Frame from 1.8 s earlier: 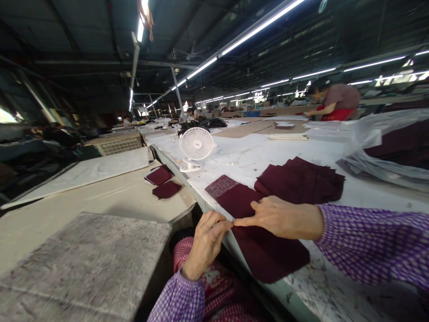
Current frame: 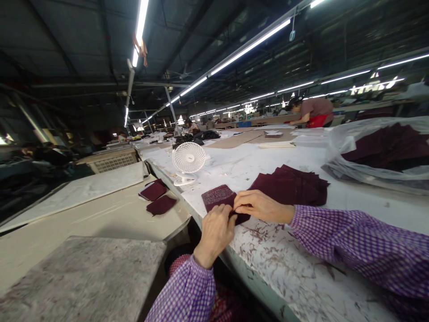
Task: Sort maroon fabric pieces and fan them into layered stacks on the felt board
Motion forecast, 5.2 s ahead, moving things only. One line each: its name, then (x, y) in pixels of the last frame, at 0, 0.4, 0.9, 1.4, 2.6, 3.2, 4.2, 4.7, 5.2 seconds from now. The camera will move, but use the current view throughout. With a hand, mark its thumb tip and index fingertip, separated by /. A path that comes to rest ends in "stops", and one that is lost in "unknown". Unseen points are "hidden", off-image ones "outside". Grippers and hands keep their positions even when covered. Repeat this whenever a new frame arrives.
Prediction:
maroon fabric piece: (233, 209) (206, 199) (210, 220) (245, 227) (263, 251) (264, 252) (261, 254) stops
left hand: (233, 215)/(232, 215) (197, 202)/(197, 204) (198, 208)/(201, 210) (254, 247)/(257, 250) (249, 218)/(255, 221) (251, 221)/(256, 225) (232, 230)/(236, 232) (225, 234)/(229, 236) (226, 221)/(227, 215)
right hand: (236, 205)/(233, 208) (237, 215)/(232, 209) (236, 209)/(233, 209) (248, 218)/(261, 213) (261, 212)/(258, 215) (265, 213)/(262, 216) (265, 224)/(241, 225) (255, 224)/(231, 229) (251, 227)/(245, 222)

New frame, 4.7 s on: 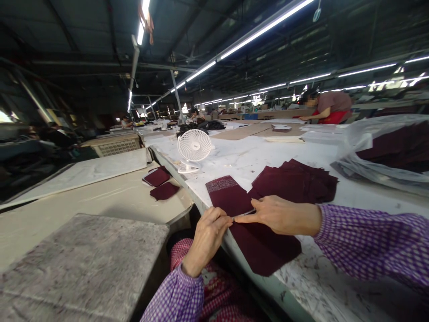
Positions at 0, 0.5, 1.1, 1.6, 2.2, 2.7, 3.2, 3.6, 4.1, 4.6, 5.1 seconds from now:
maroon fabric piece: (265, 243) (264, 241) (281, 187) (281, 181) stops
maroon fabric piece: (230, 199) (230, 199) (230, 199) (237, 197) (177, 191) (237, 204) (266, 228) (271, 242) stops
left hand: (230, 222)/(233, 224) (231, 210)/(232, 203) (240, 205)/(242, 207) (227, 193)/(228, 198) (167, 188)/(167, 187) (221, 202)/(223, 209) (267, 237)/(271, 241) (252, 209)/(258, 208) (251, 210)/(259, 213) stops
right hand: (261, 214)/(235, 217) (255, 217)/(250, 212) (287, 169)/(284, 165) (243, 186)/(240, 190) (238, 199)/(234, 192) (243, 187)/(240, 195) (262, 214)/(249, 198) (270, 212)/(254, 200) (269, 203)/(265, 208) (267, 207)/(267, 211) (273, 206)/(260, 207)

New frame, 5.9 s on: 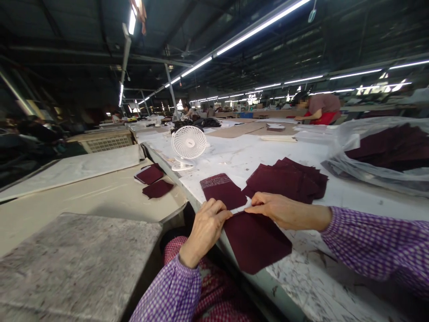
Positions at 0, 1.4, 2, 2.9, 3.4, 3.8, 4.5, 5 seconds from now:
maroon fabric piece: (257, 240) (255, 241) (269, 201) (281, 178) stops
maroon fabric piece: (225, 195) (225, 195) (225, 195) (235, 194) (230, 193) (167, 184) (251, 216) (263, 232)
left hand: (230, 214)/(234, 216) (214, 211)/(221, 209) (234, 203)/(232, 199) (225, 195)/(229, 200) (223, 189)/(223, 193) (163, 184)/(164, 179) (246, 226)/(251, 231) (246, 205)/(252, 203)
right hand: (263, 211)/(243, 213) (247, 212)/(233, 208) (267, 182)/(265, 184) (252, 179)/(244, 182) (236, 188)/(229, 188) (227, 196)/(224, 189) (249, 210)/(243, 195) (263, 201)/(255, 196)

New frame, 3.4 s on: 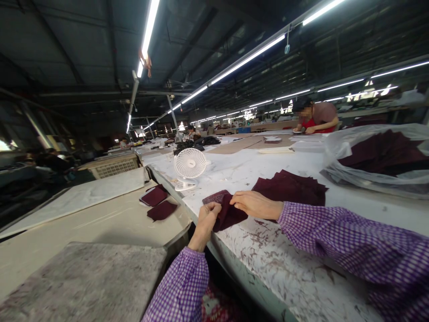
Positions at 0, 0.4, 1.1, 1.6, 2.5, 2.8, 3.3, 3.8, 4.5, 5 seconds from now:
maroon fabric piece: (227, 211) (170, 207) (243, 232) (257, 250) (257, 252) (256, 252) (254, 251) (254, 252) (254, 251) (280, 200)
left hand: (223, 207)/(223, 211) (166, 206)/(167, 201) (247, 244)/(253, 249) (248, 221)/(253, 220) (244, 222)/(254, 224) (246, 222)/(253, 225) (227, 227)/(233, 228) (225, 227)/(228, 229) (218, 219)/(219, 217) (235, 219)/(236, 221)
right hand: (236, 205)/(230, 205) (229, 214)/(225, 206) (249, 227)/(243, 212) (263, 216)/(255, 212) (263, 222)/(261, 224) (263, 218)/(254, 220) (262, 226)/(248, 228) (254, 225)/(234, 226) (250, 227)/(245, 223) (279, 180)/(279, 184)

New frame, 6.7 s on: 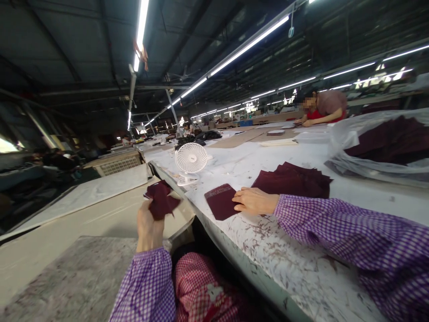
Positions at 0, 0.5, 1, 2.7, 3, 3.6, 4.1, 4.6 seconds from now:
maroon fabric piece: (162, 200) (245, 224) (261, 240) (254, 241) (253, 242) (252, 245) (254, 243) (280, 193)
left hand: (155, 198)/(154, 193) (251, 235)/(255, 242) (247, 213)/(253, 212) (232, 220)/(236, 222) (231, 220)/(235, 222) (224, 221)/(227, 226) (220, 209)/(223, 207) (234, 207)/(236, 209)
right hand: (235, 207)/(234, 204) (250, 218)/(242, 203) (263, 205)/(256, 204) (265, 216)/(251, 219) (260, 217)/(238, 219) (250, 216)/(230, 221) (248, 222)/(246, 219) (272, 171)/(269, 172)

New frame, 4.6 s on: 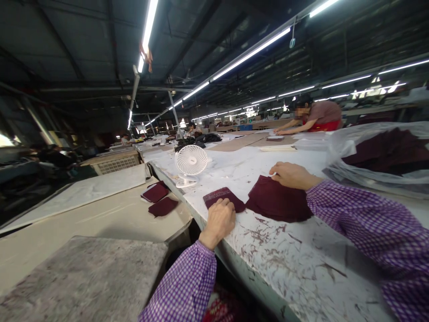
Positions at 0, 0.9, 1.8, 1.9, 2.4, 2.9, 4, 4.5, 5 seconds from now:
maroon fabric piece: (279, 199) (276, 189) stops
maroon fabric piece: (230, 200) (218, 201) (244, 232) (246, 230) (256, 245) (256, 246) (249, 245) (246, 247) (244, 247)
left hand: (233, 211)/(235, 213) (204, 199)/(207, 200) (246, 242)/(252, 250) (243, 232)/(249, 239) (246, 219)/(250, 217) (245, 219)/(250, 217) (227, 221)/(233, 224) (222, 222)/(227, 226) (220, 223)/(224, 227)
right hand: (272, 177)/(269, 177) (234, 205)/(232, 203) (248, 218)/(241, 207) (253, 223)/(241, 208) (256, 207)/(251, 208) (260, 214)/(259, 216) (261, 223)/(247, 223) (250, 220)/(231, 222) (251, 220)/(229, 222)

